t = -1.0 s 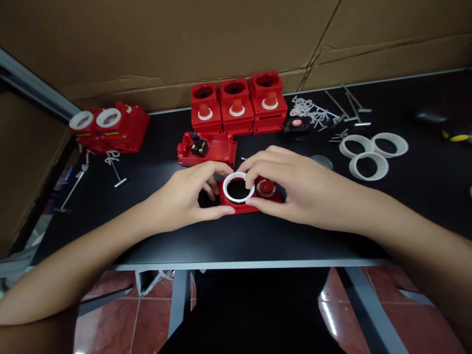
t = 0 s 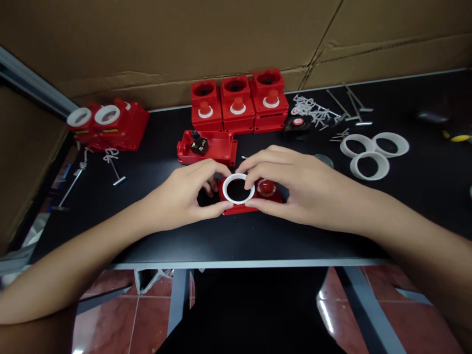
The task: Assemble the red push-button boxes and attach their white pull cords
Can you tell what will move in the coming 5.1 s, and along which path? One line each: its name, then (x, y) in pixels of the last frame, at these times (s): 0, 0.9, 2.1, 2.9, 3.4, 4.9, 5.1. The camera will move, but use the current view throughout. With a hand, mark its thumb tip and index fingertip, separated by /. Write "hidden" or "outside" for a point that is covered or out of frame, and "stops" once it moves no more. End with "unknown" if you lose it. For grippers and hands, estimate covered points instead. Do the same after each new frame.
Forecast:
left hand: (232, 205)/(230, 184) (230, 207)/(231, 185) (238, 215)/(235, 187) (235, 213)/(232, 186) (234, 213)/(233, 185) (235, 215)/(236, 186) (238, 218)/(229, 185)
right hand: (243, 205)/(247, 196) (243, 206)/(249, 200) (246, 205)/(254, 205) (244, 206)/(235, 194) (245, 202)/(234, 189) (241, 213)/(238, 189) (249, 208)/(236, 199)

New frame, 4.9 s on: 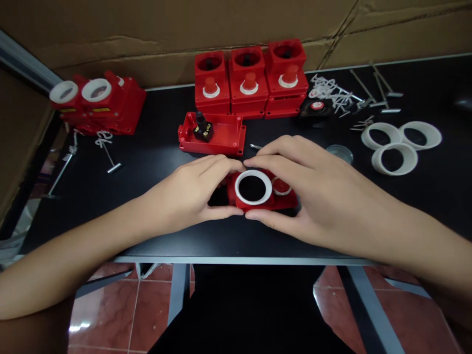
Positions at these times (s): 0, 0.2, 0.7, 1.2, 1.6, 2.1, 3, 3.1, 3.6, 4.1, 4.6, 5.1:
white plastic ring: (253, 187) (253, 187) (257, 190) (254, 184) (254, 185) (247, 177) stops
red box cover with button: (261, 195) (261, 195) (263, 196) (262, 191) (260, 191) (255, 186) stops
left hand: (241, 209)/(243, 177) (244, 212)/(235, 176) (245, 211)/(237, 182) (238, 205)/(232, 176) (239, 205)/(233, 178) (235, 200)/(228, 168) stops
right hand: (249, 207)/(246, 181) (259, 202)/(244, 191) (247, 201)/(243, 186) (263, 202)/(241, 187) (246, 198)/(241, 179) (252, 196)/(237, 172) (267, 180)/(248, 166) (270, 179)/(246, 167) (278, 173)/(255, 172) (275, 174)/(248, 164) (277, 175)/(257, 173) (275, 174)/(257, 168)

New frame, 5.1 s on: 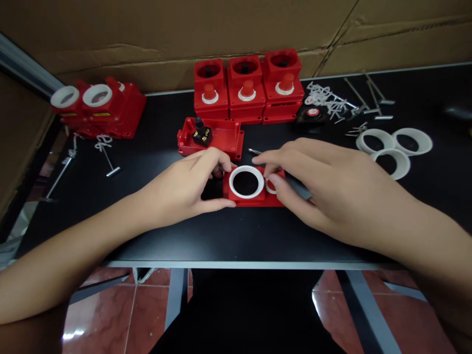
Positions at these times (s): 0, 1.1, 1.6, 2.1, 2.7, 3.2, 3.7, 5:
white plastic ring: (246, 182) (250, 189) (249, 188) (247, 185) (250, 189) stops
red box cover with button: (254, 190) (258, 196) (258, 194) (256, 193) (257, 197) stops
left hand: (231, 203)/(228, 175) (236, 208)/(231, 180) (235, 208)/(232, 179) (234, 207)/(229, 177) (236, 209)/(230, 180) (238, 210)/(228, 188) (237, 210)/(223, 194) (241, 214)/(232, 187)
right hand: (272, 179)/(255, 173) (265, 196)/(246, 171) (257, 197)/(246, 167) (271, 195)/(244, 172) (262, 196)/(245, 169) (272, 199)/(240, 171) (262, 200)/(240, 170) (253, 200)/(245, 171)

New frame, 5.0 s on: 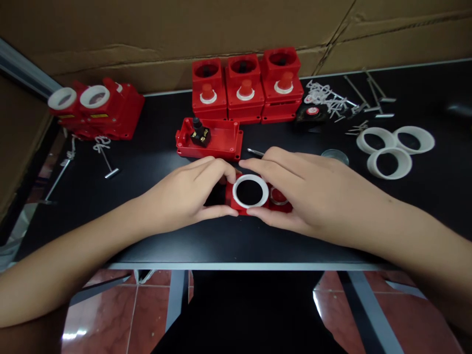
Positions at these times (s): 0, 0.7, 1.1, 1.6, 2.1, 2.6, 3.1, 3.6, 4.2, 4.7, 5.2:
white plastic ring: (250, 192) (250, 192) (251, 192) (250, 196) (246, 196) (239, 190) (243, 189) (241, 213) stops
red box cover with button: (258, 199) (259, 199) (259, 198) (257, 201) (253, 200) (250, 199) (254, 199) (253, 215) stops
red box base with switch: (209, 139) (209, 139) (209, 139) (209, 139) (209, 139) (209, 139) (209, 139) (209, 139) (211, 142) (216, 146) (235, 157)
left hand: (240, 215)/(231, 188) (242, 216)/(231, 187) (242, 219)/(231, 187) (242, 219)/(231, 189) (235, 217)/(229, 188) (220, 204)/(226, 191) (218, 194)/(221, 192) (178, 142)/(173, 113) (190, 157)/(188, 124) (194, 164)/(192, 129) (207, 173)/(209, 140)
right hand: (252, 201)/(244, 172) (252, 202)/(256, 184) (259, 203)/(251, 187) (247, 205)/(258, 187) (239, 210)/(257, 190) (320, 134)/(314, 145) (374, 79)/(373, 93) (369, 99)/(351, 118) (373, 105)/(350, 121) (310, 128)/(309, 119) (309, 128)/(308, 126)

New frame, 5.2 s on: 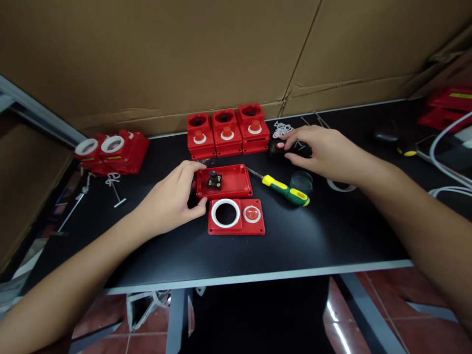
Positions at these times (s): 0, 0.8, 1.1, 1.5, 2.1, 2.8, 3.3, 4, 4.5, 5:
red box base with switch: (223, 183) (233, 189) (232, 189) (232, 189) (233, 191) (235, 196) (239, 194) stops
black pad with round red label: (280, 146) (285, 148) (282, 137) (270, 149) (271, 143) (231, 180) (229, 185) stops
left hand: (203, 197)/(204, 170) (212, 204)/(214, 179) (212, 204)/(214, 178) (213, 204)/(215, 179) (216, 205)/(217, 180) (224, 209)/(225, 182) (222, 209)/(224, 185) (220, 209)/(217, 185) stops
right hand: (283, 156)/(282, 154) (287, 156)/(293, 157) (292, 152)/(289, 147) (284, 150)/(281, 144) (270, 144)/(278, 142) (250, 185)/(233, 191) (264, 173)/(251, 180) (304, 193)/(290, 178) (301, 189)/(293, 176) (303, 187)/(295, 171)

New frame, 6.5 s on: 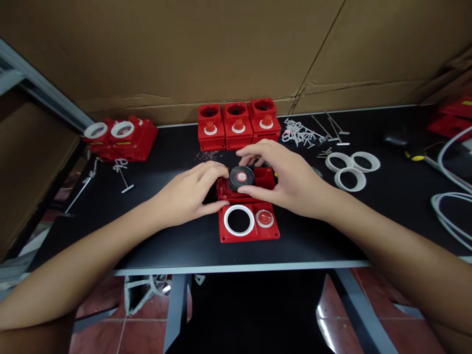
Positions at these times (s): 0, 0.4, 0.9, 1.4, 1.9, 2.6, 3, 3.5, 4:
white plastic ring: (239, 220) (239, 220) (239, 220) (239, 220) (241, 217) (249, 149) (244, 158) (242, 166) (241, 166)
red box cover with button: (249, 222) (249, 222) (249, 224) (249, 224) (252, 218) (250, 163) (251, 167) (249, 173) (250, 173)
left hand: (228, 202)/(228, 181) (227, 201)/(227, 179) (224, 197)/(223, 171) (224, 197)/(225, 166) (222, 198)/(225, 166) (222, 186)/(216, 140) (222, 189)/(223, 149) (221, 192)/(225, 164) (226, 192)/(241, 173)
right hand: (238, 190)/(233, 161) (244, 184)/(240, 160) (264, 229)/(269, 225) (268, 226)/(274, 224) (274, 216)/(285, 221) (272, 157)/(273, 160) (270, 160)/(270, 163) (265, 173)/(256, 173) (269, 169)/(261, 171)

